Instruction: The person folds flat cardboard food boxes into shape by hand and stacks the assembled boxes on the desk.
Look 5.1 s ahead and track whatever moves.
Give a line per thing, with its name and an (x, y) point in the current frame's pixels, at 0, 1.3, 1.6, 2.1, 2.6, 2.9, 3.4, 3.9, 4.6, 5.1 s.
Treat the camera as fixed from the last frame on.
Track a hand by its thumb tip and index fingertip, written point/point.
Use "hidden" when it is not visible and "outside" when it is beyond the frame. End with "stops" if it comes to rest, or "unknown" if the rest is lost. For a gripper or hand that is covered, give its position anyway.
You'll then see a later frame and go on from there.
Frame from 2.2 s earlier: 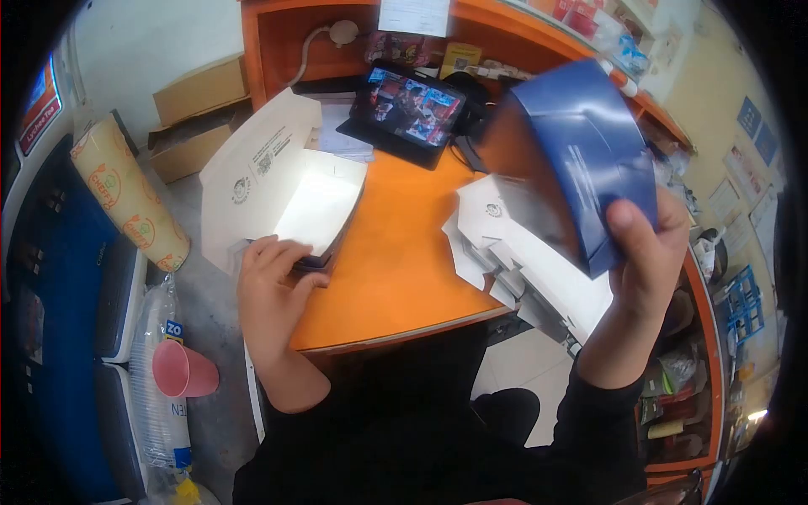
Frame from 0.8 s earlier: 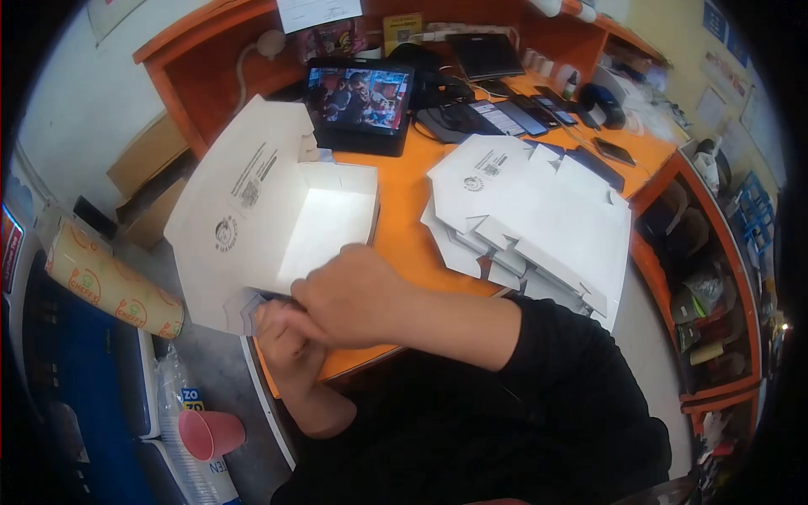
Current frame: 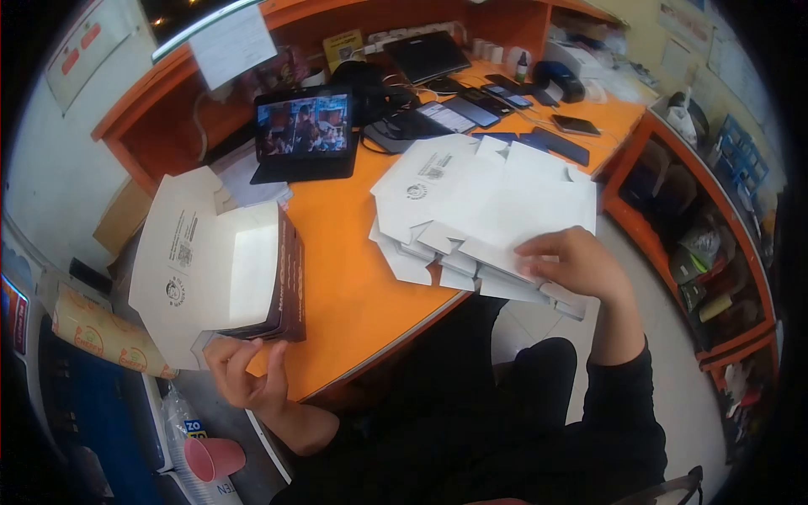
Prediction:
blue and white cardboard food box: (499, 205) (513, 229) (507, 218) (558, 191) (476, 243) (474, 237) (529, 200) (512, 213) (544, 218) (547, 224)
left hand: (281, 340)/(255, 341) (525, 282)/(526, 282) (539, 296)/(541, 292) (467, 325)/(463, 265) (526, 321)/(533, 277) (542, 319)/(549, 293) (548, 324)/(558, 298) (535, 332)/(528, 305) (449, 205)/(420, 165) (479, 221)/(472, 216)
right hand: (524, 272)/(525, 253) (584, 304)/(598, 296) (552, 313)/(560, 300) (683, 346)/(699, 286) (572, 418)/(577, 343) (574, 397)/(583, 343) (620, 283)/(649, 252) (543, 308)/(541, 302) (634, 287)/(621, 221) (609, 269)/(615, 216)

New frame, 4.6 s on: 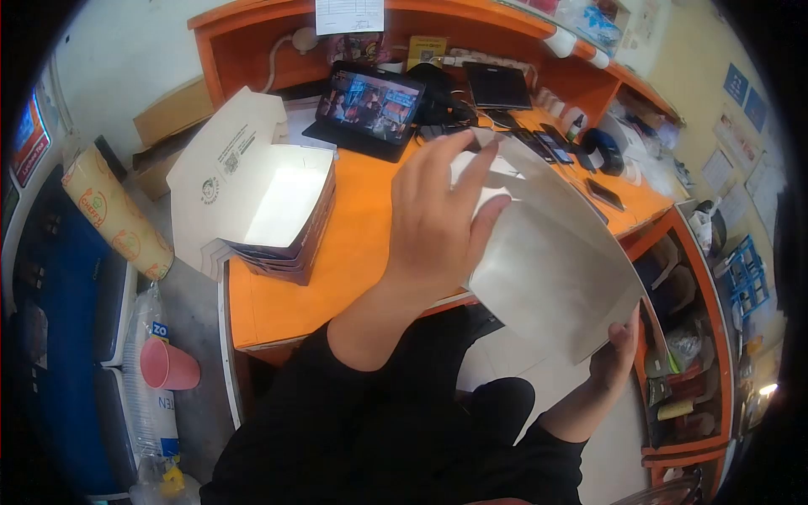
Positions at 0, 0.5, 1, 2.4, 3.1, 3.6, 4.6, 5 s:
blue and white cardboard food box: (555, 252) (555, 261) (562, 268) (303, 130) (279, 172) (271, 180) (251, 179) (251, 179)
left hand: (498, 197)/(489, 158) (507, 228)/(502, 223) (487, 347)/(503, 222) (288, 267)/(275, 253) (289, 278)/(282, 265) (289, 279)/(278, 261) (280, 254)/(261, 258) (393, 340)/(379, 302)
right hand: (618, 324)/(620, 273) (600, 304)/(616, 268) (625, 311)/(599, 281) (238, 171)/(255, 138) (272, 240)/(276, 233) (239, 263)/(277, 254) (506, 370)/(485, 348) (601, 417)/(591, 413)

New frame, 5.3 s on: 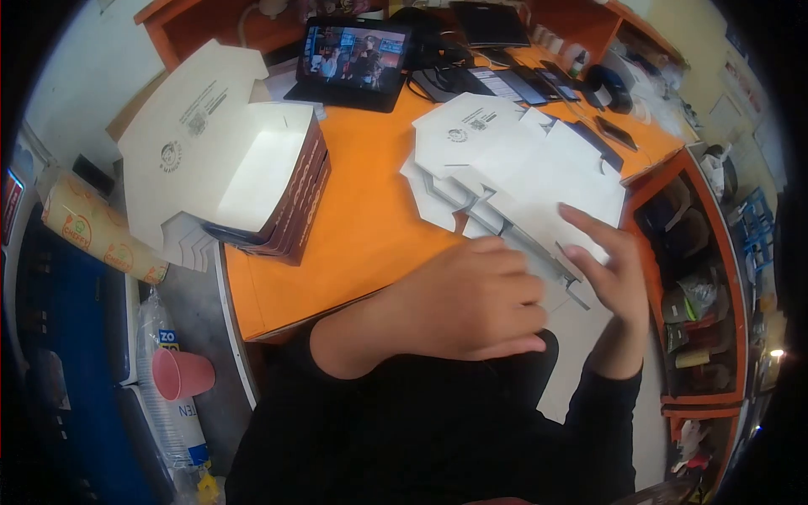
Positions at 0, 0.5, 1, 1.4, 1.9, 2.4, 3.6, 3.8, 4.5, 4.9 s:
blue and white cardboard food box: (528, 177) (540, 161) (533, 161) (532, 162) (539, 150) (553, 153) (557, 140) (556, 143) (542, 144) (576, 130)
left hand: (533, 344)/(525, 320) (557, 216)/(545, 198) (544, 213)/(534, 210) (533, 215)/(530, 215) (548, 172)/(546, 170) (556, 186)/(556, 187) (545, 142)/(570, 139) (551, 147)/(574, 145) (563, 169)/(581, 165) (576, 208)/(597, 186)
right hand: (571, 248)/(567, 213) (536, 248)/(542, 227) (556, 221)/(550, 220) (552, 225)/(542, 222) (579, 229)/(599, 189) (570, 212)/(573, 202) (588, 336)/(592, 258) (611, 344)/(623, 272) (595, 243)/(593, 190) (576, 237)/(617, 190)

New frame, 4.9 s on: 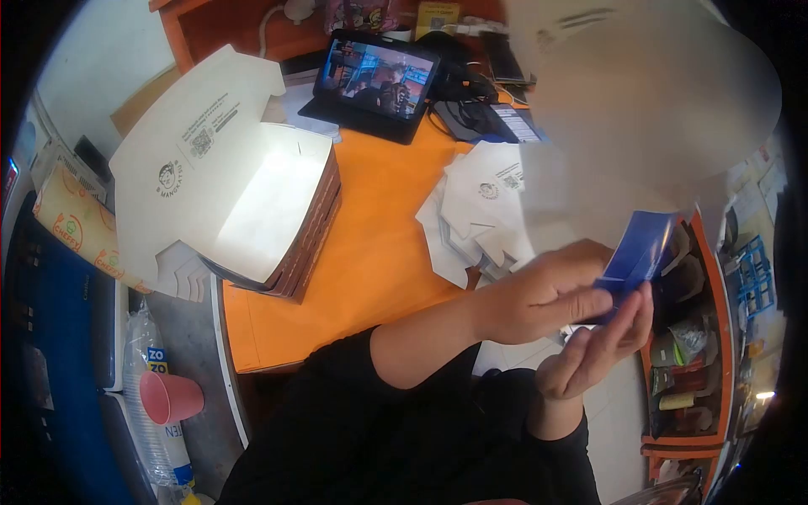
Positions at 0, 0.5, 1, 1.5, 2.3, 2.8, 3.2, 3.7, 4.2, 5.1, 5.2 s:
blue and white cardboard food box: (606, 202) (615, 245) (602, 246) (588, 226) (609, 270) (593, 275) (639, 288) (645, 252) (598, 250) (267, 160) (275, 165)
left hand: (603, 305)/(624, 279) (589, 293)/(592, 276) (584, 313)/(587, 294) (586, 332)/(606, 288) (559, 211)/(554, 203) (554, 238)/(554, 209) (558, 364)/(622, 248) (582, 347)/(587, 213) (350, 322)/(321, 263) (293, 303)/(278, 293) (300, 300)/(282, 293)
right hand: (595, 326)/(642, 285) (647, 295)/(667, 274) (621, 304)/(625, 306) (606, 298)/(640, 273) (656, 325)/(677, 286) (643, 313)/(663, 288) (679, 339)/(658, 307) (679, 347)/(703, 292) (589, 331)/(594, 284) (273, 247)/(281, 211) (293, 257)/(298, 230)

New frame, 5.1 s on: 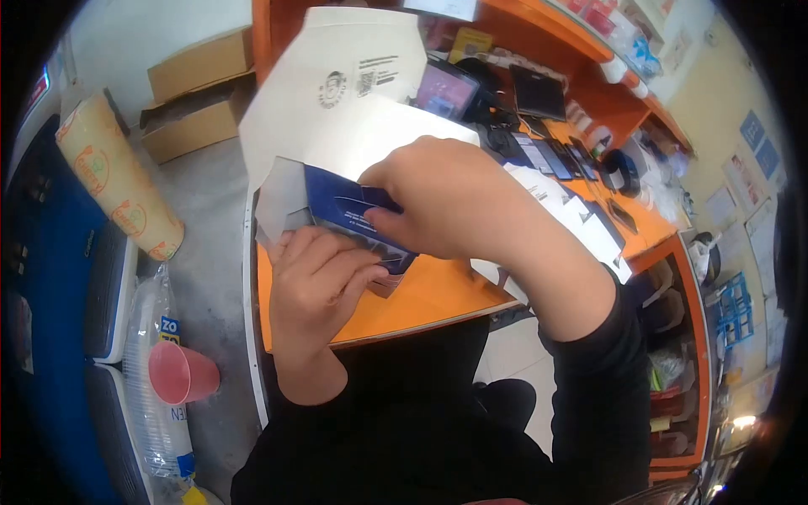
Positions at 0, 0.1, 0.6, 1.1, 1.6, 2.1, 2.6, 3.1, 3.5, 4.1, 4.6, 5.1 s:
blue and white cardboard food box: (360, 139) (362, 146) (367, 154) (307, 139) stops
blue and white cardboard food box: (574, 221) (574, 221) (574, 221) (574, 221) (626, 255) (680, 277) (702, 245) (724, 257) (739, 275) (724, 279) (687, 270) (678, 259)
left hand: (377, 271)/(369, 259) (381, 270)/(370, 260) (381, 261)/(377, 254) (335, 237)/(320, 227) (536, 307)/(543, 282) (618, 285)/(610, 278) (606, 301)/(605, 298) (641, 303)/(637, 255) (627, 297)/(632, 300) (625, 331)/(622, 320) (594, 336)/(591, 322) (610, 336)/(625, 306)
right hand: (380, 213)/(382, 184) (390, 227)/(391, 205) (362, 249)/(372, 219) (565, 313)/(566, 286) (606, 276)/(596, 279) (661, 360)/(660, 332) (641, 309)/(658, 286) (648, 364)/(668, 344) (630, 382)/(637, 332) (654, 341)/(677, 326) (617, 325)/(620, 329) (638, 308)/(635, 285)

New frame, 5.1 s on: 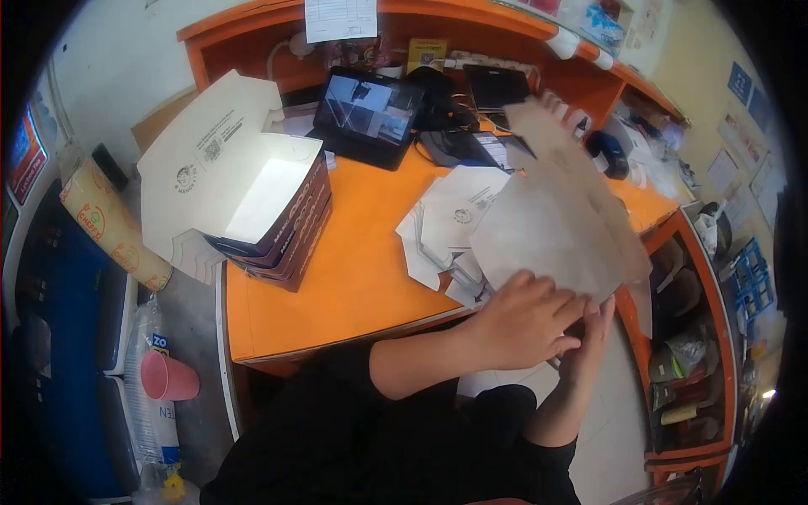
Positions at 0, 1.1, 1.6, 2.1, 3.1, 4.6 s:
blue and white cardboard food box: (562, 234) (578, 255) (537, 246) (446, 201) (218, 170) (255, 173)
left hand: (564, 337)/(578, 301) (499, 286)/(493, 215) (489, 347)/(459, 221) (462, 311)/(347, 230) (272, 273)/(258, 263) (294, 262)/(268, 276)
right hand: (596, 302)/(602, 274) (627, 296)/(604, 276) (572, 338)/(614, 249) (409, 319)/(415, 266) (227, 224)/(239, 197) (388, 334)/(396, 333)

